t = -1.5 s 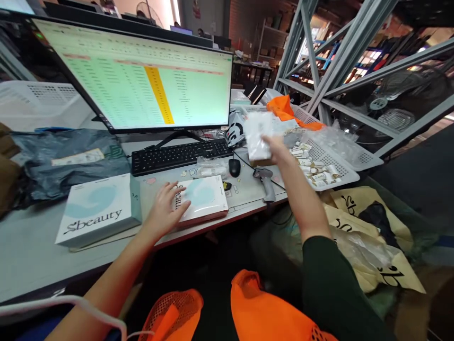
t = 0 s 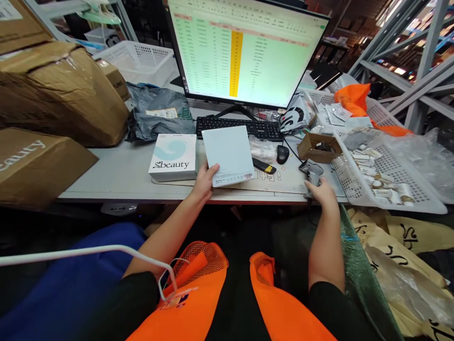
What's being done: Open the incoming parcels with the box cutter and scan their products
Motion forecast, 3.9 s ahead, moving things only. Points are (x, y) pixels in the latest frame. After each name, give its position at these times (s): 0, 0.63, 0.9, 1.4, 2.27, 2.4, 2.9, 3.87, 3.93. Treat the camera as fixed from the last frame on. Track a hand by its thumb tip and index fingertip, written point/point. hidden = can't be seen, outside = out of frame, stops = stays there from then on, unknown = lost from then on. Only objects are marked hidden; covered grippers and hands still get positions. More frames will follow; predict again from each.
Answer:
white and teal Sbeauty product box: (174, 156) (174, 156) (174, 156) (169, 152) (152, 172) (143, 178) (152, 170) (170, 170) (168, 170)
gray barcode scanner: (312, 173) (275, 199) (283, 205) (278, 212) (257, 211) (289, 193) (309, 173) (315, 177) (315, 177)
left hand: (219, 164)/(217, 158) (232, 179)/(215, 163) (218, 181)/(203, 161) (165, 162)/(155, 157) (103, 197)/(137, 177) (95, 203)/(128, 185) (126, 171)/(124, 166) (175, 171)/(167, 149) (171, 171)/(163, 148)
right hand: (306, 181)/(314, 180) (269, 210)/(272, 211) (272, 213)/(274, 210) (266, 221)/(273, 222) (250, 224)/(248, 205) (280, 200)/(281, 194) (309, 170)/(315, 169) (260, 139)/(256, 137) (259, 139)/(253, 137)

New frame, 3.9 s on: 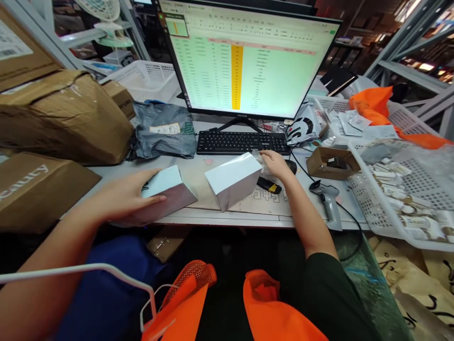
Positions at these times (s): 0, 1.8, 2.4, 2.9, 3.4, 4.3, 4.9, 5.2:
white item in clear plastic wrap: (260, 160) (260, 160) (276, 167) (352, 176) hidden hidden hidden hidden
left hand: (164, 198)/(161, 169) (158, 222)/(163, 211) (277, 172)/(270, 165) (260, 181)/(263, 161) (230, 154)/(227, 148) (221, 158)/(218, 150) (221, 158)/(219, 149) (217, 155)/(216, 147)
right hand: (264, 155)/(258, 152) (303, 196)/(299, 192) (290, 168)/(293, 159) (374, 169)/(374, 168) (353, 149)/(356, 147) (283, 170)/(287, 162) stops

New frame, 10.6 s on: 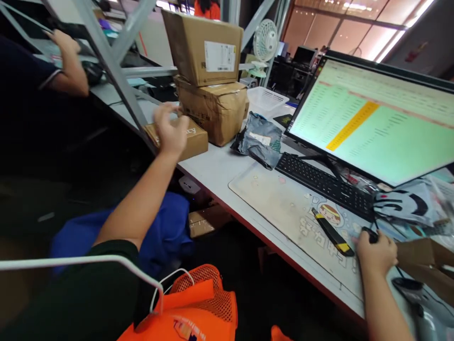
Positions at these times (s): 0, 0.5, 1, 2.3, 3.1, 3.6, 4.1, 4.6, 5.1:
gray barcode scanner: (420, 303) (420, 303) (420, 303) (303, 275) (429, 303) (429, 317) stops
black and yellow box cutter: (333, 233) (333, 233) (333, 233) (333, 233) (333, 233) (333, 233) (328, 230) (290, 235) (294, 223)
brown Sbeauty cardboard parcel: (186, 139) (173, 143) (267, 235) (270, 184) (245, 181) (231, 179) (259, 184) (265, 184) (267, 183)
left hand: (189, 114)/(181, 112) (177, 156)/(158, 140) (231, 212)/(238, 218) (262, 186)/(267, 158) unknown
right hand: (363, 231)/(373, 225) (377, 235)/(389, 231) (303, 237)/(290, 223) (286, 286)/(292, 260) (416, 288)/(426, 291) (337, 193)/(346, 190) (327, 239)/(332, 234) (292, 247)/(292, 228) (301, 233)/(301, 217)

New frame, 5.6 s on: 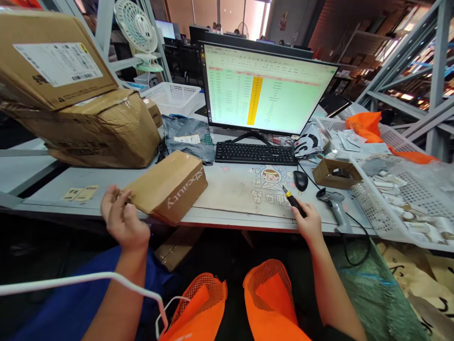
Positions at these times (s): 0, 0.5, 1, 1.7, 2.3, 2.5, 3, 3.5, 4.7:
black and yellow box cutter: (294, 202) (248, 214) (238, 205) (248, 205) (253, 187) (284, 181) (246, 190) (270, 188) (277, 203)
brown Sbeauty cardboard parcel: (169, 187) (193, 182) (202, 181) (203, 181) (204, 184) (206, 186) (231, 192) (231, 192) (209, 195)
left hand: (146, 205)/(145, 191) (146, 153)/(160, 157) (216, 203)/(210, 188) (219, 193)/(214, 190) (216, 197)/(216, 191) (207, 194)/(205, 179) (230, 203)/(220, 184) (228, 202)/(218, 183) (221, 217)/(228, 204)
right hand: (292, 206)/(293, 197) (250, 223)/(246, 208) (242, 212)/(239, 199) (251, 212)/(248, 199) (260, 191)/(258, 181) (283, 185)/(280, 177) (250, 195)/(249, 188) (271, 196)/(283, 196) (235, 204)/(225, 201)

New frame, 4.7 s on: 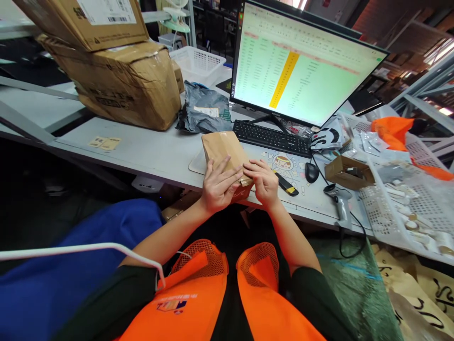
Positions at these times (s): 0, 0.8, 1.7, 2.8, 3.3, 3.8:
left hand: (236, 184)/(244, 174) (240, 182)/(228, 181) (207, 131)/(201, 141) (177, 220)/(176, 219) (167, 185)/(171, 186) unknown
right hand: (250, 176)/(240, 172) (260, 161)/(254, 151) (242, 208)/(248, 192) (267, 222)/(268, 210) (260, 224)/(259, 216) (229, 205)/(253, 181)

